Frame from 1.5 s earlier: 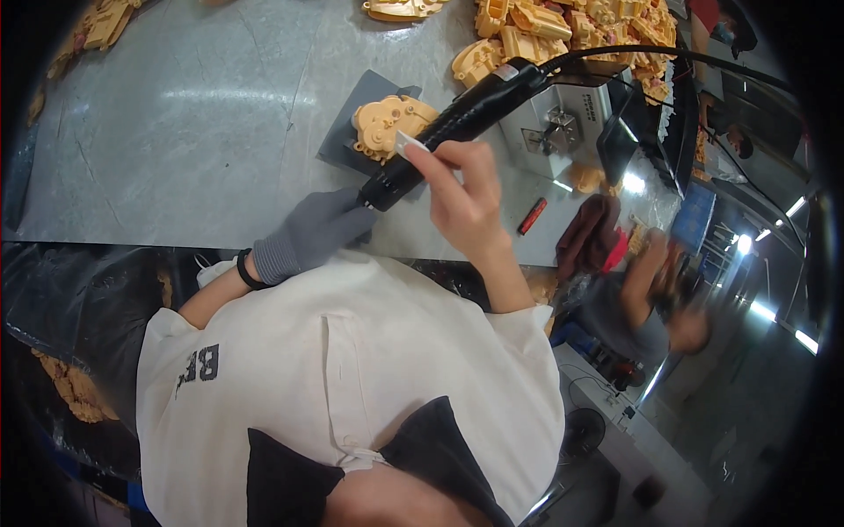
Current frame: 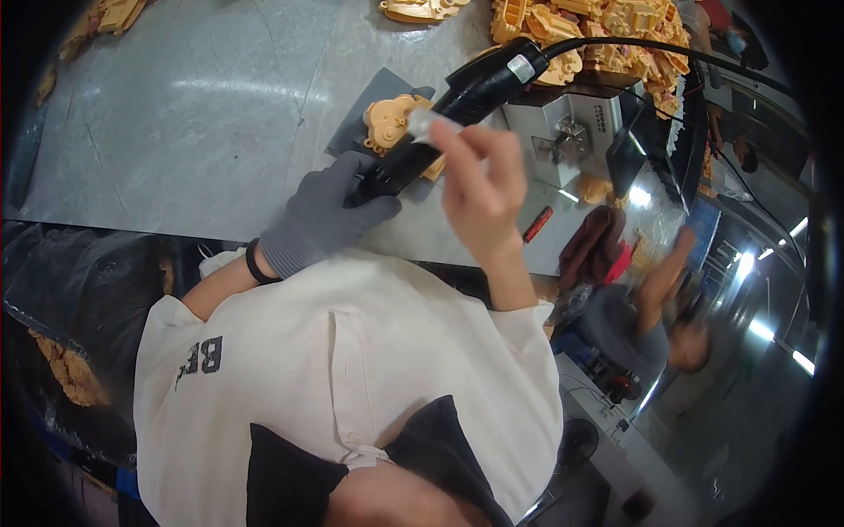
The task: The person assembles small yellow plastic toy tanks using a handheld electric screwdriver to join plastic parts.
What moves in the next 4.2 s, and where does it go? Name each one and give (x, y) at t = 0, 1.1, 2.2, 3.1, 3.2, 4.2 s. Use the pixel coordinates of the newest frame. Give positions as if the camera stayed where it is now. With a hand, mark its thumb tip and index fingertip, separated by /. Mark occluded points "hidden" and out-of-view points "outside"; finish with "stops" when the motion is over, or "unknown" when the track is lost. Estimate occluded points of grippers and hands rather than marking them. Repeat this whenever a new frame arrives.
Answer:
small white wipe: (426, 125) (538, 68) (565, 82) (508, 81) (532, 75) hidden
left hand: (391, 202)/(373, 170) (370, 182)/(358, 144) (352, 168)/(346, 129) (361, 168)/(357, 122) (362, 170)/(359, 123) (368, 161)/(352, 117)
right hand: (467, 143)/(456, 117) (552, 96)/(554, 74) (572, 105)/(580, 75) (516, 107)/(504, 75) (530, 102)/(523, 73) (386, 158)/(407, 95)

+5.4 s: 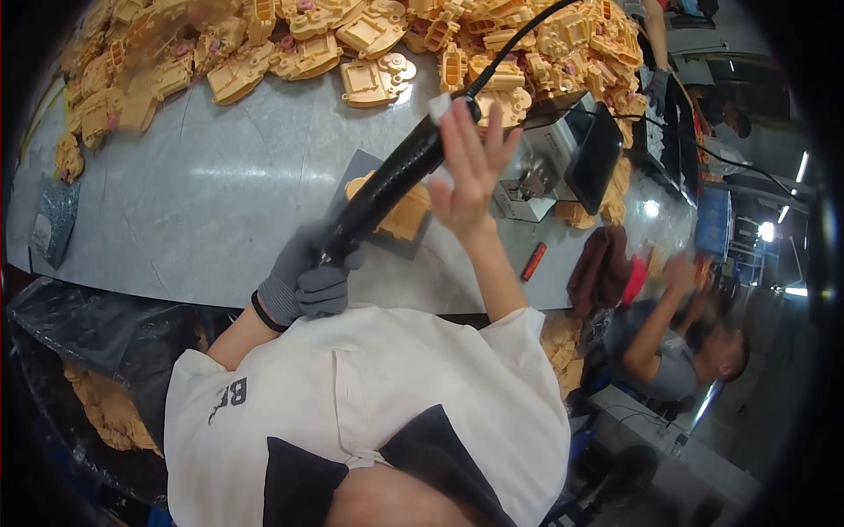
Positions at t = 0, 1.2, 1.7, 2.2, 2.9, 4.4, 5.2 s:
black electric screwdriver: (398, 178) (366, 147) (370, 151) (453, 198) (541, 237) (524, 279) (541, 261)
small white wipe: (440, 107) (397, 149) hidden hidden hidden hidden hidden
left hand: (320, 220)/(351, 266) (300, 216)/(321, 256) (314, 219)/(345, 260) (374, 256)/(388, 285) (301, 205)/(297, 195) (363, 277)/(357, 264) (370, 233)/(376, 170)
right hand: (431, 178)/(446, 114) (353, 230)/(394, 155) (390, 195)/(390, 153) (497, 250)/(518, 226) (486, 236)/(552, 189) (585, 312)/(605, 238) (562, 270)/(595, 203)

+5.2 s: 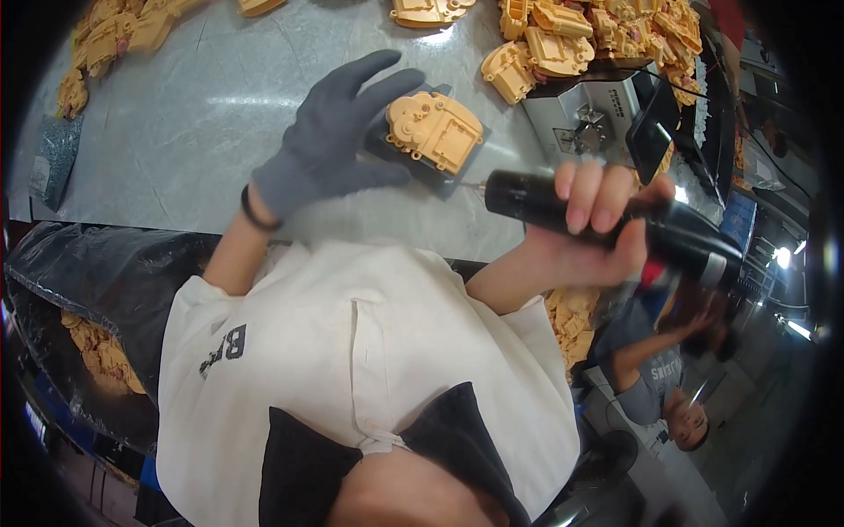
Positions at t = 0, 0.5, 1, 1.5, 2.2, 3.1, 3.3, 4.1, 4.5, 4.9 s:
black electric screwdriver: (613, 221) (602, 223) (591, 218) (581, 205) (561, 200) (675, 201) (682, 195) (640, 176) (641, 192) (607, 187)
yellow plastic toy tank body: (434, 130) (467, 142) (469, 141) (470, 141) (470, 143) (463, 145) stops
gray assembly jig: (427, 137) (452, 132) (458, 138) stops
left hand: (406, 161)/(423, 88) (442, 174)/(451, 113) (456, 179)/(457, 115) (453, 174)/(458, 114) (446, 175)/(457, 110) (445, 175)/(453, 113) (445, 177)/(453, 114) (445, 174)/(450, 112) (447, 176)/(454, 114) (438, 172)/(451, 112)
right hand: (637, 237)/(676, 170) (555, 203)/(615, 158) (545, 205)/(604, 159) (523, 189)/(576, 140) (483, 177)/(538, 143) (672, 171)/(697, 172) (683, 171)/(702, 167) (615, 142)/(646, 143) (627, 160)/(653, 159) (587, 156)/(611, 154)

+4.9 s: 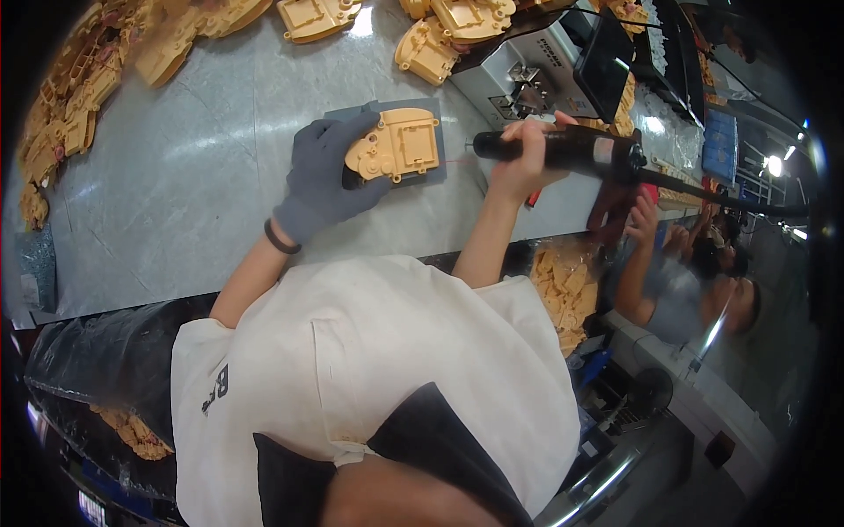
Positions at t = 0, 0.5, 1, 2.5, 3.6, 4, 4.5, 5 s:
black electric screwdriver: (561, 149) (562, 198) (566, 204) (553, 186) (607, 240) (585, 226) (582, 233) (565, 225)
yellow plastic toy tank body: (318, 14) (318, 14) (318, 14) (318, 14) (318, 14) (318, 14) (346, 19) (320, 91)
left hand: (381, 179)/(374, 118) (398, 194)/(410, 153) (402, 190)/(400, 176) (397, 180)/(387, 108) (395, 143)/(374, 95) (49, 411)/(61, 430) (348, 81)/(347, 19) (330, 111)/(305, 75)
right hand: (530, 122)/(558, 112) (558, 202)/(599, 139) (563, 207)/(604, 149) (490, 158)/(542, 130) (634, 260)/(655, 196) (609, 231)/(607, 188) (587, 220)/(597, 201) (570, 217)/(579, 193)

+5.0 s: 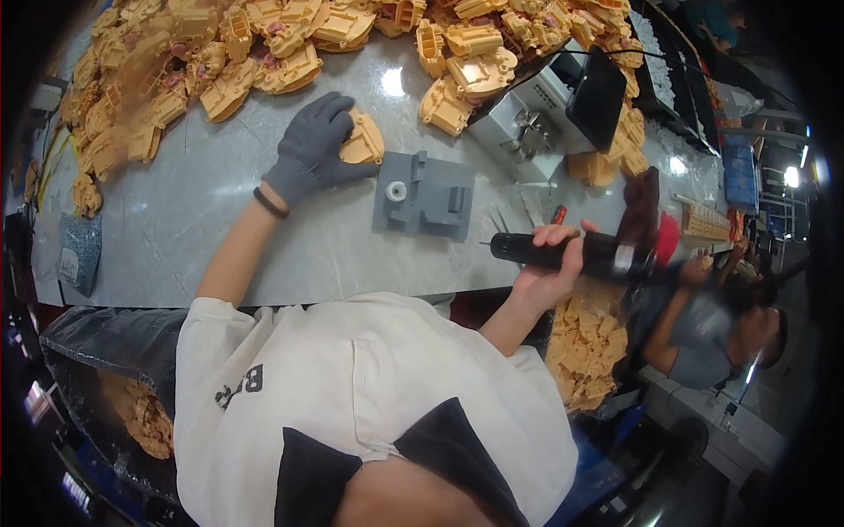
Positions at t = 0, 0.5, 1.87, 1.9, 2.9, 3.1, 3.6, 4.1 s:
yellow plastic toy tank body: (359, 138) (340, 143) (395, 232) (402, 224) (421, 164) (419, 163) (423, 164) (428, 175)
left hand: (367, 158)/(346, 125) (338, 169)/(344, 122) (376, 260)/(386, 216) (385, 243)/(390, 207) (395, 135)/(403, 149) (382, 142)/(387, 150) (407, 140)/(398, 140) (411, 154)/(407, 145)
right hand: (576, 243)/(586, 223) (562, 240)/(572, 213) unknown

